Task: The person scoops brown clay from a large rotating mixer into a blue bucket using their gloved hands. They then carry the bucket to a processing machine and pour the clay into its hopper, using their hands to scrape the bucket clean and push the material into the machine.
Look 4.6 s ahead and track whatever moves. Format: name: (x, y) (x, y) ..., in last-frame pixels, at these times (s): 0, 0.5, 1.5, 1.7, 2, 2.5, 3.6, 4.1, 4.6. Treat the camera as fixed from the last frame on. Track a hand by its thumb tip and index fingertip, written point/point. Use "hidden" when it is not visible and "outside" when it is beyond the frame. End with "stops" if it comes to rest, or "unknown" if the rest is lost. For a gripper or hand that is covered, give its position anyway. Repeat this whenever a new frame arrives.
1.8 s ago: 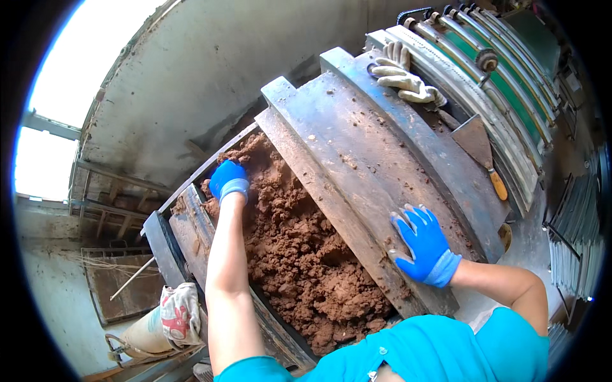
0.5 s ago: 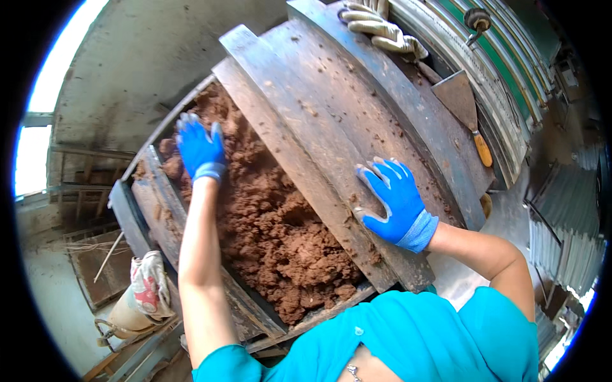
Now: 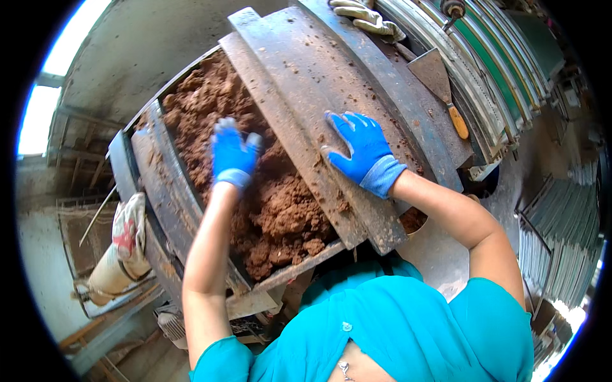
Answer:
left hand: (257, 136)/(230, 119) (292, 237)/(277, 210) (180, 151)/(163, 145) (208, 159)/(203, 145) (266, 238)/(251, 206) (315, 274)/(311, 257) (313, 267)/(305, 247) (326, 267)/(317, 247) (286, 330)/(276, 322)
right hand: (329, 151)/(332, 113) (319, 168)/(304, 145) (321, 172)/(311, 136) (322, 168)/(312, 134) (297, 232)/(274, 216) (381, 181)/(385, 151) (359, 103)/(362, 105) (327, 214)/(320, 198) (326, 229)/(321, 216)

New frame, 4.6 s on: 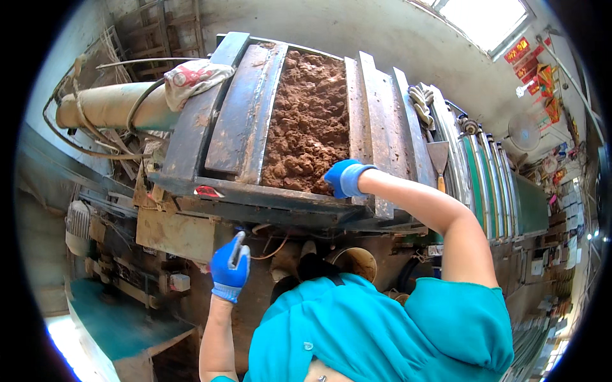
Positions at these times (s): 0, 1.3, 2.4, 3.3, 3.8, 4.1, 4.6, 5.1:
left hand: (245, 250)/(243, 236) (277, 345)/(277, 343) (344, 347)/(351, 344) (349, 373)/(350, 372) outside outside outside outside
right hand: (338, 190)/(337, 182) (325, 131)/(326, 130) (251, 285)/(247, 278) (227, 367)/(228, 366) (241, 373)/(240, 371) (274, 369)/(275, 367) (276, 370)/(276, 369) (230, 342)/(228, 341)

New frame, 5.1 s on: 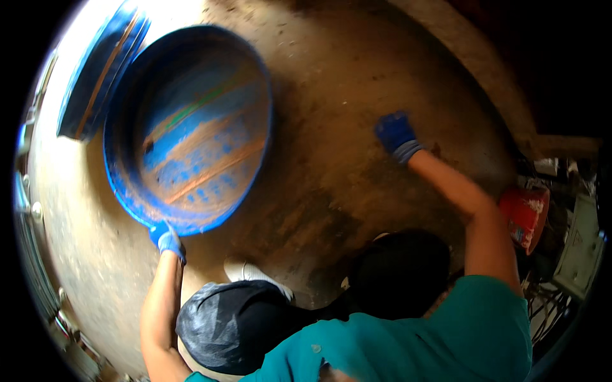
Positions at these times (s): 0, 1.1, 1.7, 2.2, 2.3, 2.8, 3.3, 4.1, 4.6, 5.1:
blue plastic basin with green streak: (189, 132) (181, 129) (340, 124) (380, 125) (376, 126) (395, 134) (431, 136) (413, 39) stops
left hand: (162, 219)/(166, 227) (151, 217)/(153, 217) (242, 209)/(230, 190) (261, 161)/(260, 147) (262, 162)/(258, 150) (288, 148)/(284, 135) (309, 145)/(303, 138) (184, 105)/(178, 101) (256, 87)/(260, 65) (130, 111)/(109, 95)
right hand: (376, 138)/(372, 132) (360, 147)/(364, 128) (403, 173)/(404, 160) (447, 132)/(447, 126) (450, 127)/(450, 121) (448, 172)/(448, 173) (483, 196)/(479, 196) (461, 157)/(462, 141) (446, 161)/(448, 152) (451, 152)/(450, 145)

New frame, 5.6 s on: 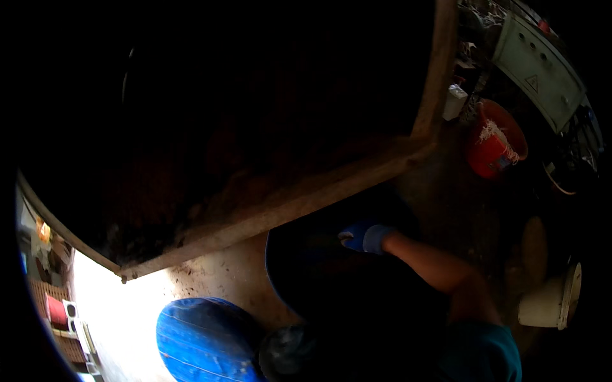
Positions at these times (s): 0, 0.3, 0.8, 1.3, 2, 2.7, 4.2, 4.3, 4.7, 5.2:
blue plastic basin: (208, 344) (214, 352) (224, 354) (174, 350) (221, 349) (204, 300) stops
left hand: (250, 365)/(226, 362) outside outside outside outside (238, 310)/(225, 300) (274, 268)/(265, 255) (274, 268)/(265, 255) (269, 268)/(262, 258) (256, 268)/(252, 257)
right hand: (343, 242)/(342, 234) (326, 253)/(325, 249) (233, 307)/(236, 289) (193, 333)/(180, 321) (307, 270)/(306, 267) (424, 238)/(427, 233) (442, 233)/(430, 239) (443, 229)/(430, 235) (414, 226)/(403, 225) (421, 223)/(419, 224)

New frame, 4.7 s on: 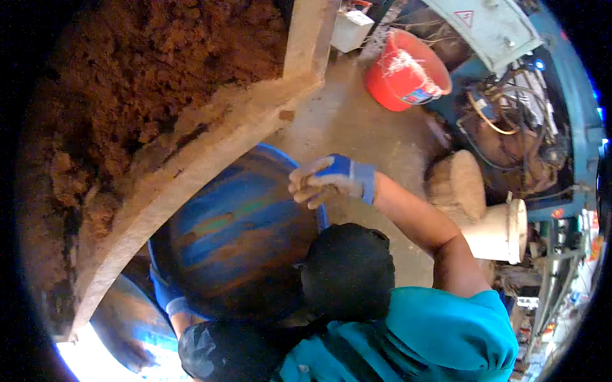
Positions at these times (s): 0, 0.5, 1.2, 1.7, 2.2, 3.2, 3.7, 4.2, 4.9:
blue plastic basin with green streak: (241, 234) (219, 249) stops
left hand: (167, 271)/(157, 261) (139, 293)/(132, 281) (58, 164)/(56, 172) (70, 170)/(70, 168) (60, 175)/(66, 169) (60, 178)/(65, 171) (66, 185)/(71, 178) (63, 177)/(67, 171) (63, 163)/(71, 161)
right hand: (310, 182)/(294, 182) (325, 168)/(324, 168) (101, 22)/outside unknown

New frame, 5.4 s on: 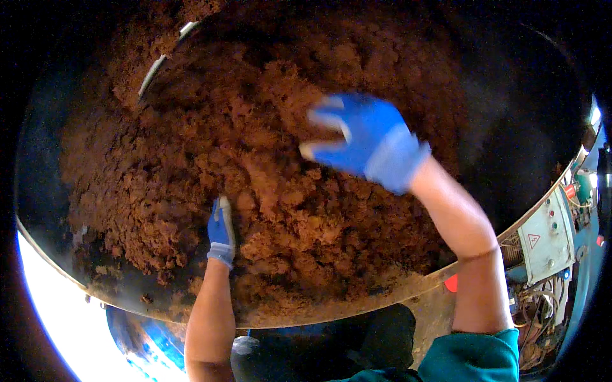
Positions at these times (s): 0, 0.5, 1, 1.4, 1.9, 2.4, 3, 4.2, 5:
clump of brown clay: hidden (285, 225) (285, 225) (285, 214) (322, 273) (327, 346) (318, 352) stops
left hand: (217, 200)/(223, 200) (227, 194)/(231, 190) (227, 204)/(235, 204) (223, 194)/(234, 192) (265, 261)/(260, 248) (321, 379)/(321, 359) (306, 157)/(294, 126) (334, 359)/(341, 341) (281, 198)/(251, 163)
right hand: (317, 160)/(316, 125) (296, 123)/(303, 103) (280, 167)/(293, 106) (281, 138)/(299, 128) (375, 248)/(356, 230) (382, 376)/(383, 373) (343, 128)/(363, 92) (347, 371)/(334, 347) (281, 166)/(294, 140)

